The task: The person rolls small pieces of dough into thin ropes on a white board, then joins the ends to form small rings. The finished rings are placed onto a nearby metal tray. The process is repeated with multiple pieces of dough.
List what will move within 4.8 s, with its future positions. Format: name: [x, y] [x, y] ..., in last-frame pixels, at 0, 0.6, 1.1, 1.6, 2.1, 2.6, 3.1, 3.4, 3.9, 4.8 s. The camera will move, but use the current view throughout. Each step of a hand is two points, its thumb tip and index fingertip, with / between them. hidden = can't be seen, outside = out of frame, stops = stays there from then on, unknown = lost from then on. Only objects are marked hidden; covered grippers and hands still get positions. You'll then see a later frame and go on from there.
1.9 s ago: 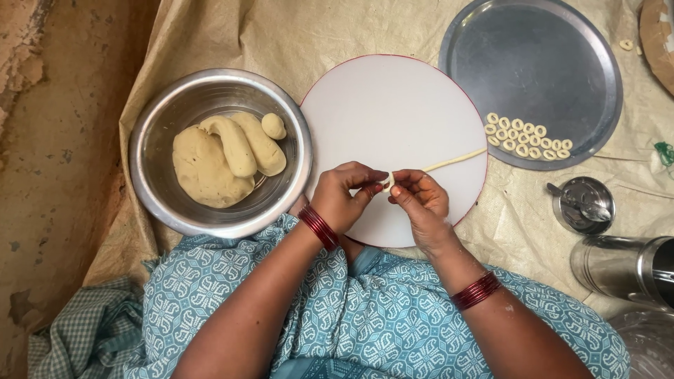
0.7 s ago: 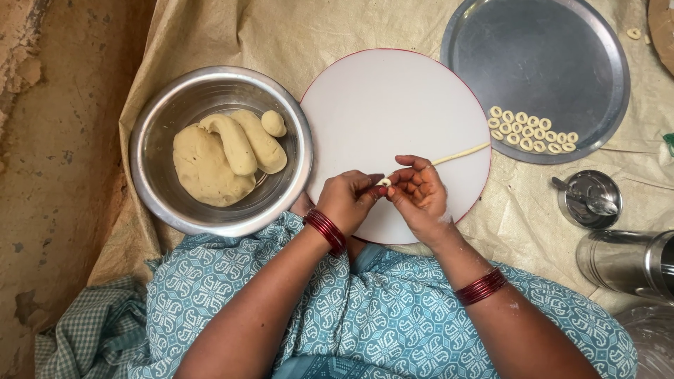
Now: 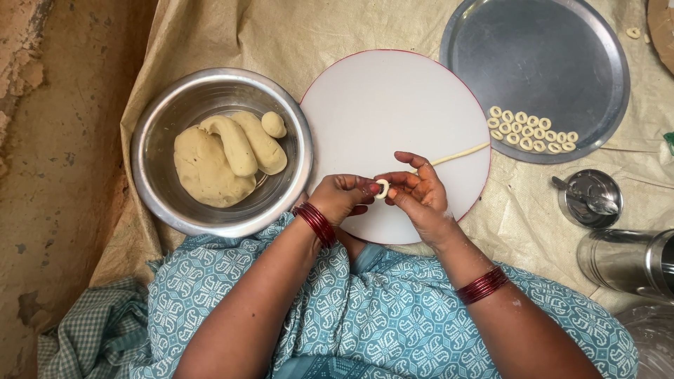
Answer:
small dough ring: [381, 188] [383, 187] [383, 184] [380, 185] [386, 184] [450, 192] hidden hidden hidden hidden
long thin dough rope: [450, 158] [450, 158] [450, 158] [450, 158] [450, 158] [450, 158] [409, 175] [415, 172] [467, 156] [465, 156]
left hand: [377, 189]/[376, 191] [380, 190]/[378, 190] [371, 178]/[377, 180] [379, 186]/[378, 182] [380, 186]/[380, 185] [360, 182]/[359, 171] [367, 189]/[375, 168] [387, 192]/[389, 169] [390, 189]/[389, 183] [375, 157]/[379, 158]
right hand: [391, 191]/[396, 156] [395, 187]/[398, 154] [392, 187]/[399, 156] [388, 189]/[395, 158] [393, 185]/[402, 151] [455, 175]/[464, 159] [408, 188]/[403, 168] [413, 186]/[406, 169] [402, 192]/[398, 184] [400, 175]/[394, 166]

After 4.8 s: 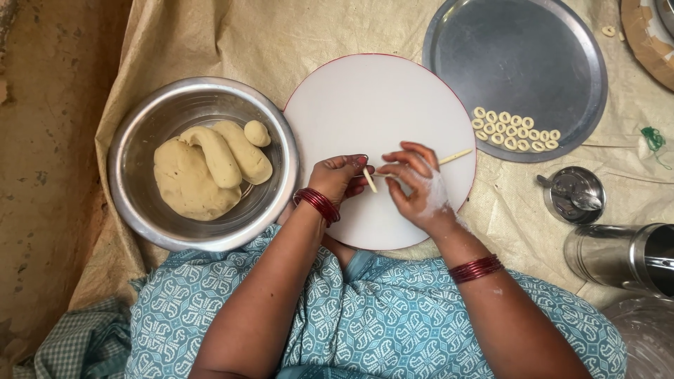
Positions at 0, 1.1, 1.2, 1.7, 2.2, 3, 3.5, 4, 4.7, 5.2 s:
small dough ring: [370, 180] [386, 169] [386, 170] [387, 171] [386, 169] [377, 172] [381, 173] [427, 160] hidden hidden
long thin dough rope: [449, 159] [449, 159] [449, 159] [449, 159] [449, 159] [449, 159] [449, 159] [449, 159] [449, 159] [394, 173]
left hand: [361, 161]/[365, 162] [378, 176]/[379, 166] [377, 177]/[380, 168] [379, 177]/[383, 168] [374, 165]/[375, 157] [376, 172]/[374, 172] [379, 179]/[378, 177] [369, 171]/[364, 165] [359, 187]/[361, 176] [380, 184]/[382, 157]
right hand: [386, 179]/[379, 170] [393, 172]/[389, 163] [392, 174]/[387, 165] [394, 172]/[395, 157] [390, 172]/[399, 145] [386, 174]/[394, 145] [384, 179]/[394, 150] [431, 162]/[441, 134] [427, 168]/[424, 156] [398, 178]/[399, 172]

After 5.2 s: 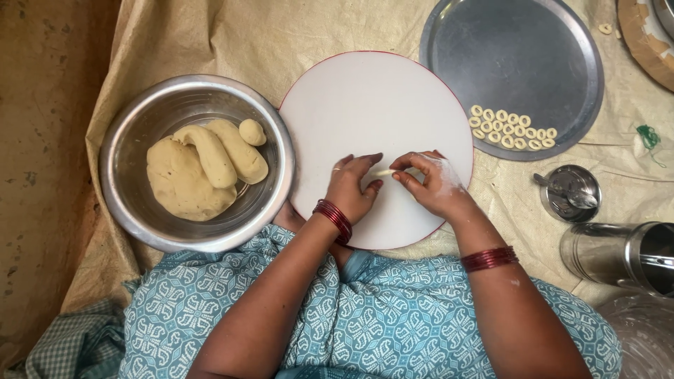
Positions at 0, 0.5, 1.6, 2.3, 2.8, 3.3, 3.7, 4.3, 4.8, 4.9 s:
long thin dough rope: [391, 172] [414, 167] [405, 134] stops
short dough strand / thicker ring: hidden hidden [365, 181] [366, 194] [367, 203] [370, 190] [372, 181] [395, 189] [383, 188] [385, 189]
left hand: [377, 182]/[379, 156] [363, 169]/[364, 169] [250, 117]/[260, 121] [249, 117]/[254, 112] [252, 115]/[254, 109] [245, 113]/[244, 106] [264, 111]/[254, 102] [361, 183]/[378, 169] [355, 193]/[366, 175] [354, 196]/[365, 176]
right hand: [395, 177]/[396, 170] [410, 155]/[409, 148] [372, 181]/[363, 171] [309, 118]/[335, 80] [357, 204]/[364, 163] [310, 111]/[335, 71] [400, 158]/[405, 137] [399, 192]/[396, 183] [399, 208]/[390, 188] [401, 205]/[392, 190]

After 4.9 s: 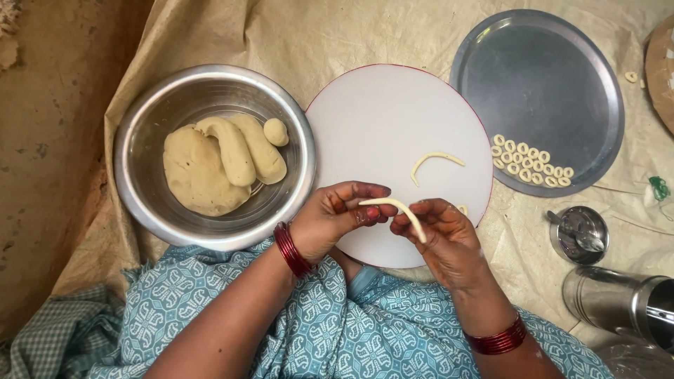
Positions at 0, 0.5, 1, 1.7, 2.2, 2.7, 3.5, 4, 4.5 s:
short dough strand / thicker ring: [400, 206] [394, 217] [402, 217] [392, 221] [387, 223] [387, 221] [391, 223] [394, 221] [395, 213]
left hand: [374, 212]/[386, 192] [375, 207]/[382, 190] [381, 216]/[390, 202] [377, 230]/[384, 216] [380, 227]/[390, 201] [378, 229]/[380, 215] [381, 227]/[384, 218] [354, 203]/[361, 194] [255, 150]/[259, 156]
right hand: [419, 226]/[411, 210] [414, 223]/[403, 214] [414, 219]/[410, 209] [407, 220]/[400, 211] [396, 225]/[393, 212] [402, 223]/[397, 210] [396, 225]/[395, 213] [401, 219]/[399, 208] [400, 212]/[401, 201]

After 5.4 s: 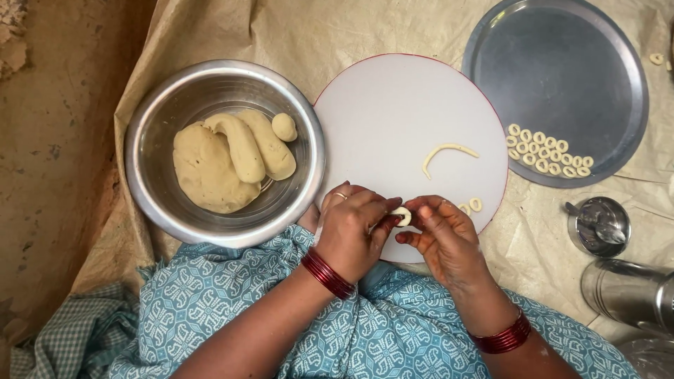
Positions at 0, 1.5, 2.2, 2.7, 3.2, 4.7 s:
short dough strand / thicker ring: [401, 217] [404, 196] [429, 240] [497, 301] [493, 320] [388, 240]
left hand: [395, 219]/[401, 203] [269, 151]/[268, 123] [419, 261]/[426, 229] [474, 320]/[478, 289] [480, 353]/[491, 305] [358, 176]/[350, 149]
right hand: [423, 211]/[415, 205] [423, 190]/[415, 185] [444, 250]/[451, 202] [547, 344]/[570, 253] [515, 339]/[549, 260] [446, 194]/[447, 174]

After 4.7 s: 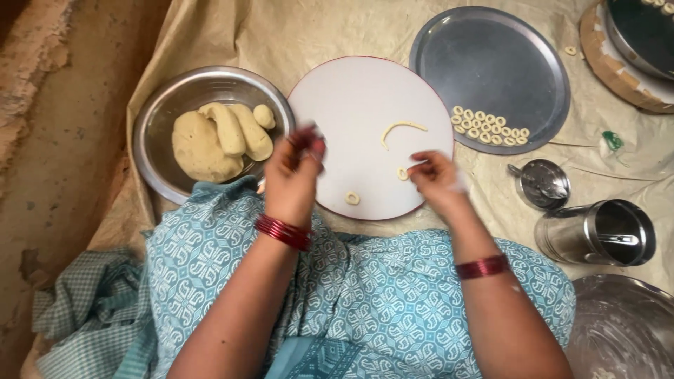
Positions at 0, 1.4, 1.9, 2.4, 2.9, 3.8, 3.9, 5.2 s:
short dough strand / thicker ring: [353, 198] [352, 200] [373, 160] [373, 160] [376, 160] stops
left hand: [321, 143]/[315, 125] [337, 144]/[332, 139] [369, 171]/[373, 175] [371, 168]/[376, 161] [372, 166]/[376, 166] [378, 170]/[377, 164] [377, 168]/[377, 164] [378, 165]/[382, 171]
right hand: [410, 173]/[410, 157] [354, 208]/[356, 198] [379, 179]/[386, 154] [385, 175]/[390, 149] [388, 173]/[394, 147] [390, 173]/[394, 148] [390, 172]/[394, 147] [393, 168]/[398, 144]

